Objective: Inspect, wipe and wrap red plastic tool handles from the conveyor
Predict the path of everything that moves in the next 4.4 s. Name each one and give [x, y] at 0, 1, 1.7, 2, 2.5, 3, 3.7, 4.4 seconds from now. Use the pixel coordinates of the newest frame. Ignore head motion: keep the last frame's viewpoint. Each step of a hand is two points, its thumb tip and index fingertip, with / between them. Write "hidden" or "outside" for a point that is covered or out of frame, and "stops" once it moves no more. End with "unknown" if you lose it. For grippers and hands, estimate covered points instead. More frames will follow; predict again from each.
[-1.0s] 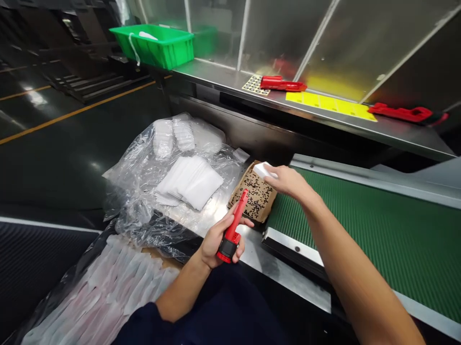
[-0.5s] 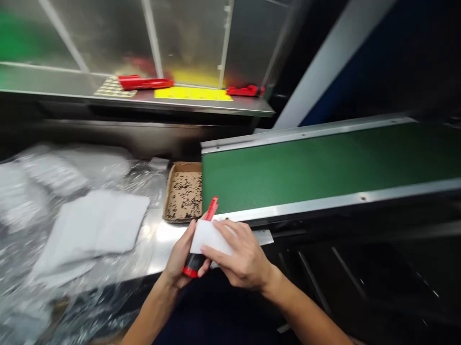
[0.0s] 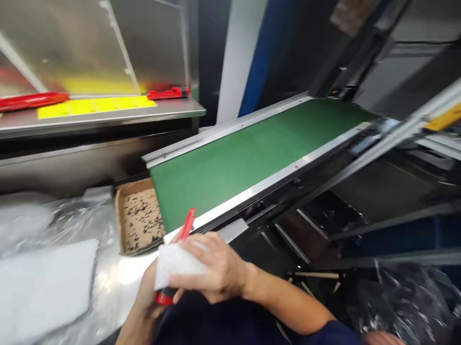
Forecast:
red tool handle with black grip: [175, 259] [152, 285] outside outside [152, 322] [144, 325] [128, 310] [111, 319]
white rectangular sponge: [180, 265] [187, 264] [164, 288] [160, 278] [162, 270] stops
white foam sleeve: hidden hidden hidden hidden hidden [48, 312] outside outside
left hand: [181, 253]/[176, 276] [150, 270]/[165, 246] outside/[50, 339] outside outside outside/[19, 339] outside outside
right hand: [192, 286]/[167, 286] [200, 277]/[180, 269] [172, 292]/[165, 288] [167, 295]/[163, 281] [137, 323]/[142, 314] [134, 317]/[135, 319] [103, 320]/[115, 301] outside/[100, 320]

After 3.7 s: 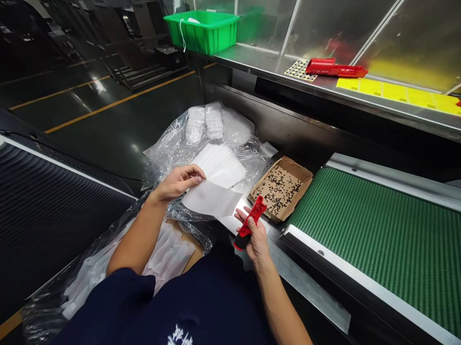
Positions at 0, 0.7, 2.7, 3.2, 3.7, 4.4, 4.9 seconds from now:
red tool handle with black grip: [249, 223] [240, 215] hidden hidden [253, 262] [249, 273] [250, 284]
white foam sleeve: [211, 199] [205, 203] hidden hidden [257, 236] [249, 236] [246, 248]
left hand: [204, 180]/[201, 181] [192, 180]/[188, 181] unknown
right hand: [246, 214]/[244, 209] [229, 212]/[234, 207] unknown

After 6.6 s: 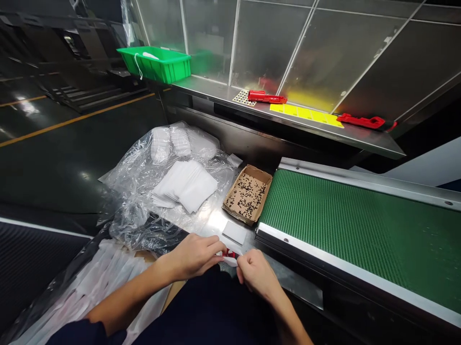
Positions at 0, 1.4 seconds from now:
red tool handle with black grip: [229, 255] outside
white foam sleeve: [228, 261] outside
left hand: [224, 256]/[224, 254] outside
right hand: [237, 261]/[239, 287] outside

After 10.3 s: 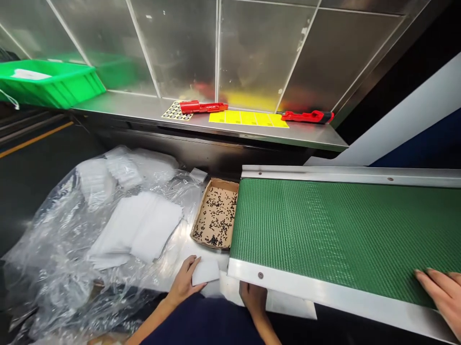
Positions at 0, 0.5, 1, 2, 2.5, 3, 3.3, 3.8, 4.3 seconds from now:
white rectangular sponge: [205, 271] [208, 271] [198, 236] [229, 274] [228, 273] [229, 270] [226, 263] [225, 273] [228, 290]
left hand: [203, 280]/[201, 262] [206, 281]/[207, 260] [196, 245]/[192, 224] [226, 295]/[231, 248] [225, 294]/[229, 248] [225, 293]/[229, 247] [224, 285]/[227, 241] [220, 299]/[228, 251] [218, 325]/[233, 266]

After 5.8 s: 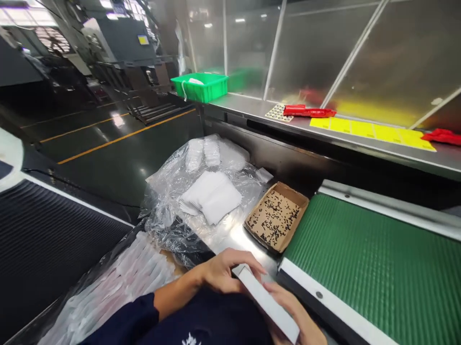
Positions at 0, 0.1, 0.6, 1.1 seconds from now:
white rectangular sponge: [265, 302] [270, 307] [283, 319] [260, 275]
left hand: [257, 301]/[266, 279] [258, 296]/[269, 281] [271, 308]/[276, 298] [254, 268]/[260, 266]
right hand: [268, 311]/[266, 302] [271, 314]/[268, 306] [287, 329]/[293, 324] [268, 309]/[276, 291]

